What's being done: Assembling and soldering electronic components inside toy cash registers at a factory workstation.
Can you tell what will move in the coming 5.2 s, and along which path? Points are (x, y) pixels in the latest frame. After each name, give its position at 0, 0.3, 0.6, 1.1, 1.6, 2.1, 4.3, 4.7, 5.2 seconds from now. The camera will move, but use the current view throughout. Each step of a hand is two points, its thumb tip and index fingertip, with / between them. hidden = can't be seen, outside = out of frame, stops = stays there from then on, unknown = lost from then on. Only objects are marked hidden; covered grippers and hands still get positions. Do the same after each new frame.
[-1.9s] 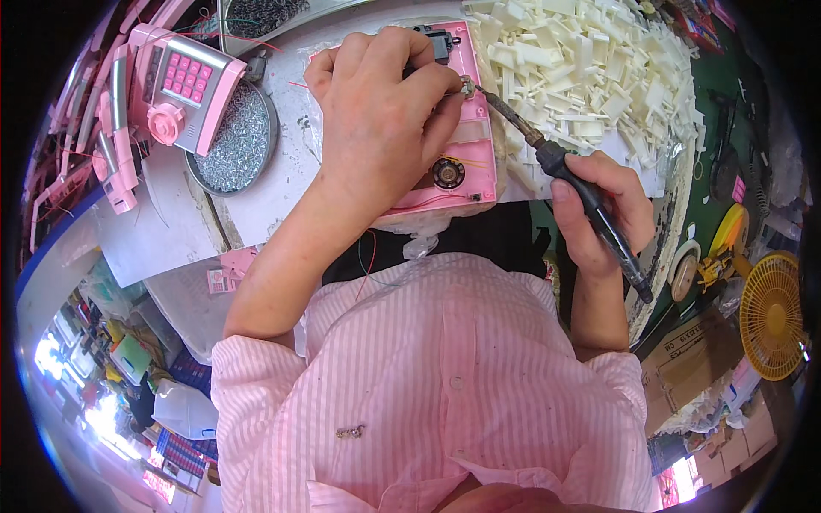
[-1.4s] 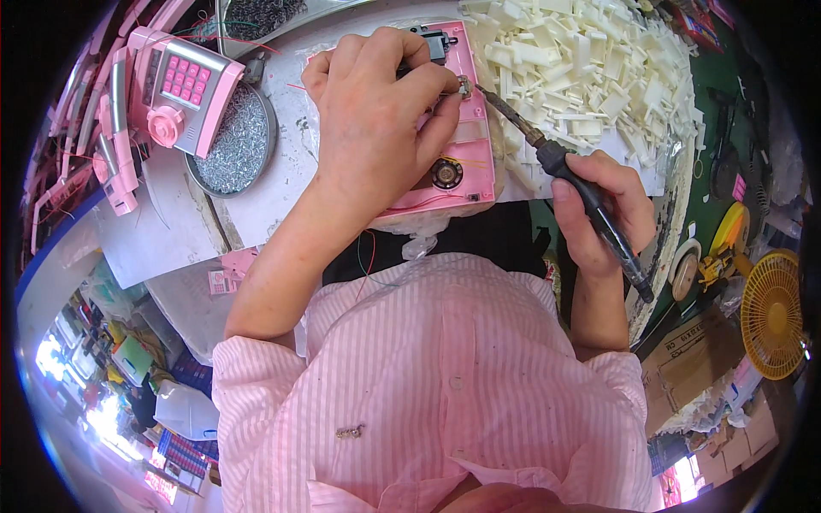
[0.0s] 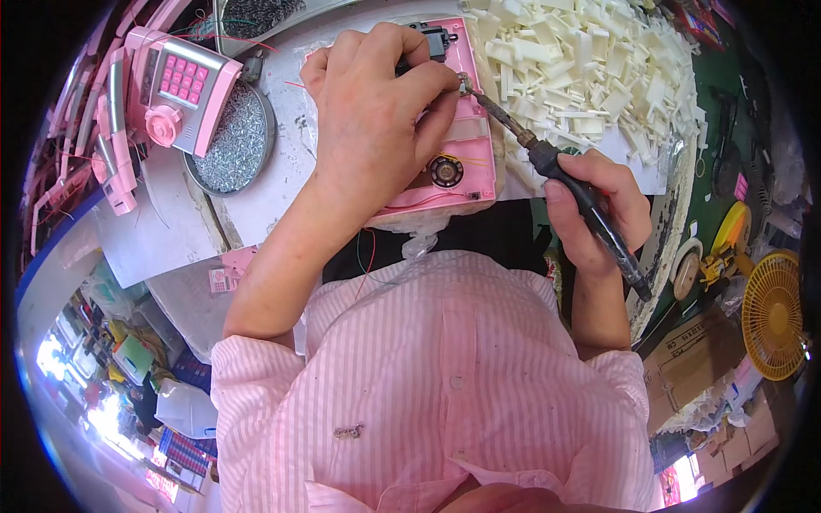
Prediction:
black soldering iron: (567, 182) (567, 181) (568, 180) (568, 183) (567, 183) (566, 184) (441, 28) (601, 94) (536, 136)
short thin red wire: (295, 85) (295, 84) (294, 85) (294, 84) (296, 82) (296, 83) (399, 88) (407, 73) (403, 69)
left hand: (447, 98)/(448, 82) (447, 98)/(448, 82) (448, 98)/(447, 81) (447, 96)/(446, 78) (448, 95)/(445, 79) (447, 95)/(444, 88) (388, 92)/(402, 88) (388, 87)/(378, 83) (387, 81)/(375, 79)
right hand: (544, 181)/(564, 159) (543, 184)/(567, 159) (547, 184)/(570, 157) (546, 185)/(568, 162) (544, 183)/(566, 159) (545, 184)/(566, 162) (404, 73)/outside (575, 90)/(595, 50) (510, 138)/(526, 105)

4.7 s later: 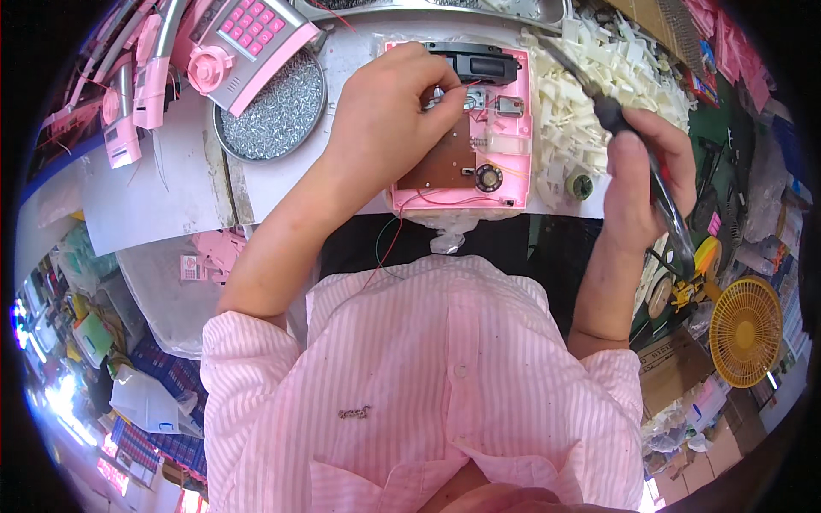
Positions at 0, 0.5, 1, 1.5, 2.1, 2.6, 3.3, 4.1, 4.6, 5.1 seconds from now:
black soldering iron: (631, 139) (576, 161) (573, 156) (582, 161) (579, 148) (577, 142) (615, 188) (625, 188) (627, 195) (623, 196)
left hand: (452, 94)/(444, 88) (452, 88)/(442, 83) (453, 89)/(443, 84) (454, 88)/(444, 84) (458, 91)/(444, 85) (460, 88)/(446, 84) (456, 87)/(441, 85) (468, 95)/(463, 84) (494, 118)/(498, 101) (493, 122)/(499, 104)
right hand: (613, 132)/(633, 106) (555, 159)/(572, 136) (551, 154)/(567, 134) (563, 158)/(578, 138) (550, 138)/(561, 124) (553, 130)/(559, 115) (607, 181)/(621, 165) (615, 181)/(629, 167) (616, 189)/(631, 177) (613, 188)/(628, 177)

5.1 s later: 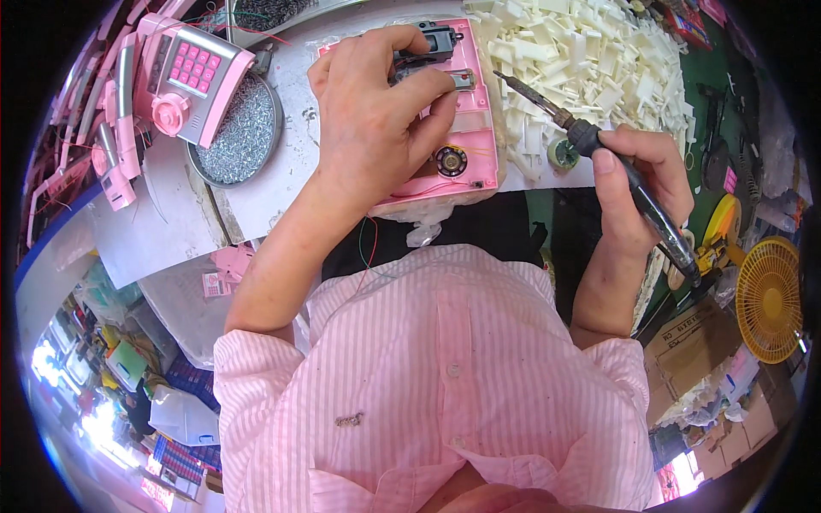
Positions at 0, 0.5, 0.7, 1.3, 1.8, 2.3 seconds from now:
black soldering iron: (605, 158) (599, 161) (606, 159) (588, 164) (585, 158) (592, 141)
left hand: (446, 101)/(446, 81) (444, 95)/(446, 78) (452, 108)/(458, 98) (444, 100)/(448, 90) (434, 100)/(440, 87) (449, 121)/(460, 103)
right hand: (591, 150)/(608, 134) (588, 157)/(601, 139) (597, 157)/(612, 140) (572, 164)/(587, 143) (568, 159)/(585, 141) (579, 156)/(603, 127)

